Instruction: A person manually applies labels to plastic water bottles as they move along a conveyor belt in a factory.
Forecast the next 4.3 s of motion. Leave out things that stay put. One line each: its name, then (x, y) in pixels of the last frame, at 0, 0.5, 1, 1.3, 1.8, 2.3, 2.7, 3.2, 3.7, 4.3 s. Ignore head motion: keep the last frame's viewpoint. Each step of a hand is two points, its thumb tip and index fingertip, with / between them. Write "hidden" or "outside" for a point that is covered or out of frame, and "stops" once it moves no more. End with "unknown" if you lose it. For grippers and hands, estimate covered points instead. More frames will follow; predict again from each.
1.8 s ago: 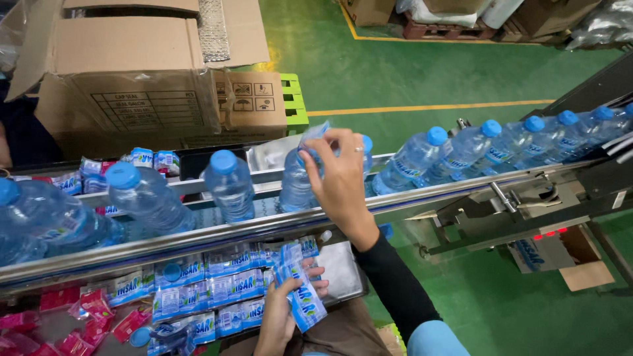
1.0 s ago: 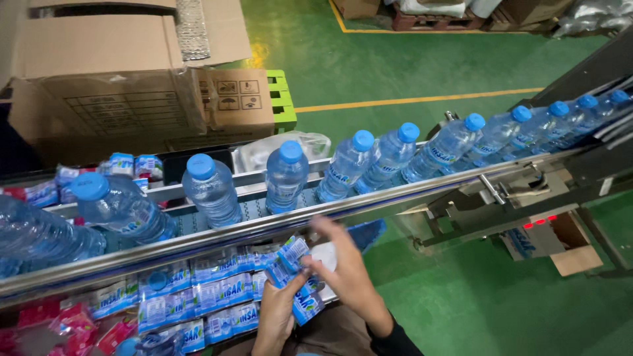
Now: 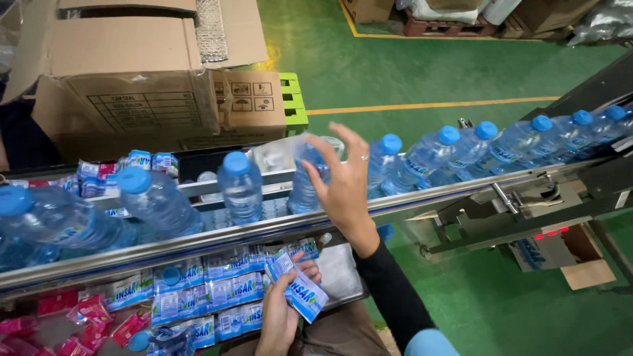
stack of blue sleeve labels: (298, 288) (299, 282) (305, 294) (309, 297) (309, 295) stops
blue sleeve label: (315, 163) (389, 176) (389, 176) (389, 176) (389, 176) (389, 176) (389, 176) hidden hidden hidden
blue sleeve label: hidden hidden (311, 264) (315, 241) (330, 167) (366, 174) (389, 170) (437, 158) stops
blue sleeve label: hidden hidden hidden hidden hidden hidden hidden (310, 261) (364, 213) (397, 153)
left hand: (294, 270)/(303, 253) (310, 267)/(311, 253) (307, 274)/(306, 263) (300, 268)/(318, 268) (311, 289)/(319, 265) (316, 289)/(324, 267) (317, 287)/(325, 266) (321, 273)/(316, 263) (319, 271)/(327, 267) (322, 277)/(327, 268)
right hand: (303, 160)/(311, 138) (327, 235)/(347, 208) (331, 260)/(322, 250) (323, 230)/(321, 230) (318, 165)/(333, 139) (345, 174)/(368, 159) (367, 166)/(397, 150) (318, 267)/(320, 250) (371, 218)/(370, 224) (381, 154)/(414, 128)

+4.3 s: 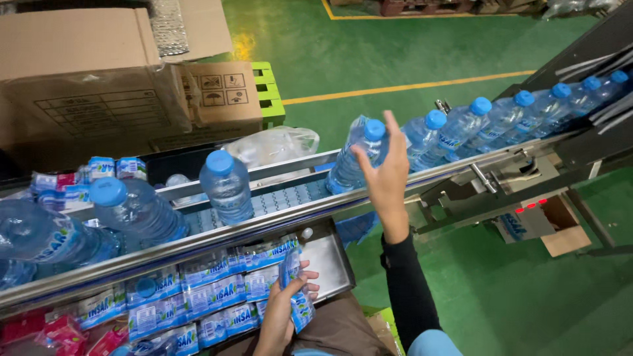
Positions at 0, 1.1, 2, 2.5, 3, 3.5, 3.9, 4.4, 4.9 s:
stack of blue sleeve labels: (296, 291) (294, 275) (300, 283) (287, 276) (268, 277) (290, 283) (286, 283) (287, 285) (289, 291)
blue sleeve label: (360, 146) (459, 131) (459, 131) (459, 131) hidden hidden hidden hidden hidden
blue sleeve label: hidden hidden (341, 162) (341, 159) (407, 145) (407, 145) (407, 145) hidden hidden
blue sleeve label: hidden hidden hidden hidden (272, 264) (306, 146) (322, 163) (388, 155) (388, 155)
blue sleeve label: hidden hidden hidden hidden hidden hidden (279, 244) (285, 249) (313, 206)
left hand: (304, 273)/(309, 263) (307, 268)/(303, 258) (292, 265)/(312, 262) (296, 266)/(285, 255) (279, 264)/(264, 263) (291, 275)/(303, 257) (291, 267)/(297, 256) (296, 266)/(283, 265) (285, 271)/(295, 258)
right hand: (353, 144)/(384, 115) (344, 238)/(343, 218) (357, 184)/(354, 174) (352, 160)/(395, 127) (296, 256)/(295, 255) (353, 156)/(349, 149) (331, 162)/(375, 123) (298, 258)/(294, 259) (326, 207)/(325, 212)

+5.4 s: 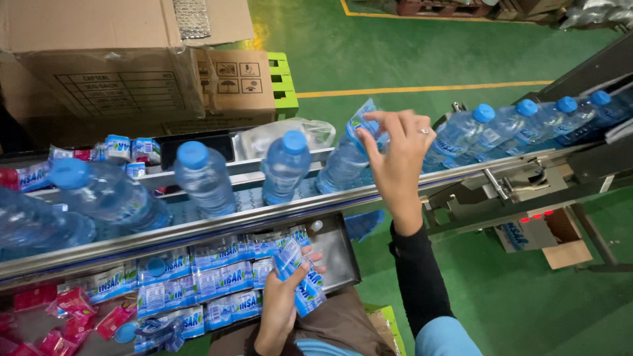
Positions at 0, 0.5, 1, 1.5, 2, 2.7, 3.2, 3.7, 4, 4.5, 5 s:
stack of blue sleeve labels: (300, 277) (303, 277) (306, 284) (309, 287) (310, 285) (308, 267) (309, 274) (310, 270) (301, 261) (306, 276) (311, 274)
blue sleeve label: (364, 126) (431, 151) (431, 151) (431, 151) hidden hidden hidden hidden hidden hidden hidden
blue sleeve label: hidden hidden (305, 257) (372, 175) (396, 122) (423, 145) (466, 133) (466, 133) hidden hidden hidden
blue sleeve label: hidden hidden hidden hidden hidden hidden (334, 234) (410, 114) (400, 146) (448, 140) (448, 140)
blue sleeve label: hidden hidden hidden hidden hidden hidden hidden hidden hidden (314, 243) (394, 125)
left hand: (308, 261)/(310, 248) (316, 263)/(318, 254) (314, 264)/(309, 253) (320, 263)/(327, 258) (318, 263)/(325, 257) (323, 255)/(324, 245) (317, 249)/(327, 251) (319, 260)/(324, 243) (314, 251)/(316, 248) (312, 254)/(314, 250) (317, 269)/(323, 246)
right hand: (359, 131)/(366, 121) (370, 171)/(412, 148) (318, 250)/(318, 247) (383, 183)/(373, 182) (394, 116)/(405, 141) (404, 146)/(461, 117) (340, 231)/(340, 236) (393, 127)/(397, 121) (384, 151)/(437, 121) (333, 234)/(332, 240) (386, 138)/(381, 133)

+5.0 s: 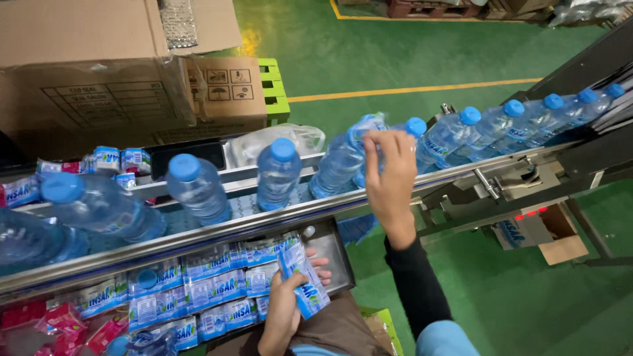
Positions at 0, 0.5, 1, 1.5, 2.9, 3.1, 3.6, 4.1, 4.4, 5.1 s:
stack of blue sleeve labels: (303, 280) (288, 267) (295, 276) (301, 278) (294, 287) (304, 284) (295, 278) (287, 269) (293, 286) (289, 275)
blue sleeve label: (366, 133) (371, 154) (371, 154) (371, 154) hidden hidden hidden hidden hidden hidden
blue sleeve label: hidden hidden (287, 259) (330, 224) (417, 151) (417, 151) (417, 151) hidden hidden hidden
blue sleeve label: hidden hidden hidden hidden (302, 256) (345, 204) (356, 143) (383, 154) stops
blue sleeve label: hidden hidden hidden hidden hidden hidden hidden hidden (296, 251) (342, 147)
left hand: (309, 274)/(314, 251) (301, 255)/(308, 255) (310, 261)/(305, 251) (311, 263)/(325, 272) (291, 256)/(280, 267) (309, 266)/(321, 258) (306, 265)/(309, 252) (301, 260)/(305, 255) (295, 262)/(275, 269) (300, 265)/(304, 252)
right hand: (370, 142)/(366, 137) (363, 160)/(415, 134) (308, 250)/(305, 249) (352, 219)/(350, 220) (320, 253)/(322, 252) (361, 209)/(363, 208) (359, 146)/(387, 116) (350, 207)/(359, 189) (316, 241)/(315, 249) (346, 151)/(371, 120)

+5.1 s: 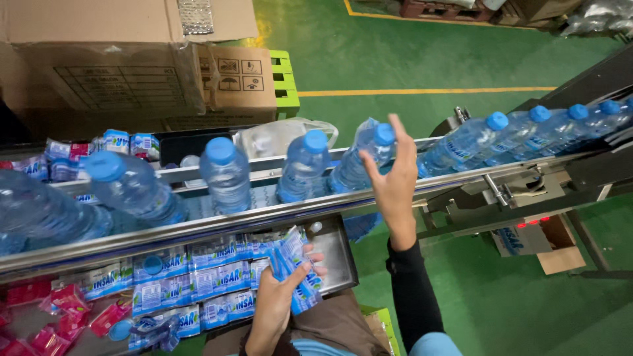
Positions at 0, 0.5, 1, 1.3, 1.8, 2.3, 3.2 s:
stack of blue sleeve labels: (297, 271) (292, 265) (300, 278) (294, 276) (282, 264) (287, 275) (286, 265)
blue sleeve label: (367, 145) (423, 155) (423, 155) (423, 155) (423, 155) hidden hidden
blue sleeve label: hidden (292, 245) (330, 226) (361, 135) (370, 161) stops
blue sleeve label: hidden hidden hidden hidden hidden (303, 255) (357, 161)
left hand: (309, 262)/(312, 248) (309, 258)/(299, 259) (306, 258)/(316, 249) (302, 269)/(313, 250) (295, 254)/(299, 249) (290, 252)/(272, 263) (301, 255)/(301, 248)
right hand: (363, 150)/(391, 120) (326, 239)/(327, 222) (355, 212)/(351, 219) (364, 143)/(363, 139) (366, 163)/(419, 136) (320, 238)/(323, 246) (346, 167)/(393, 133)

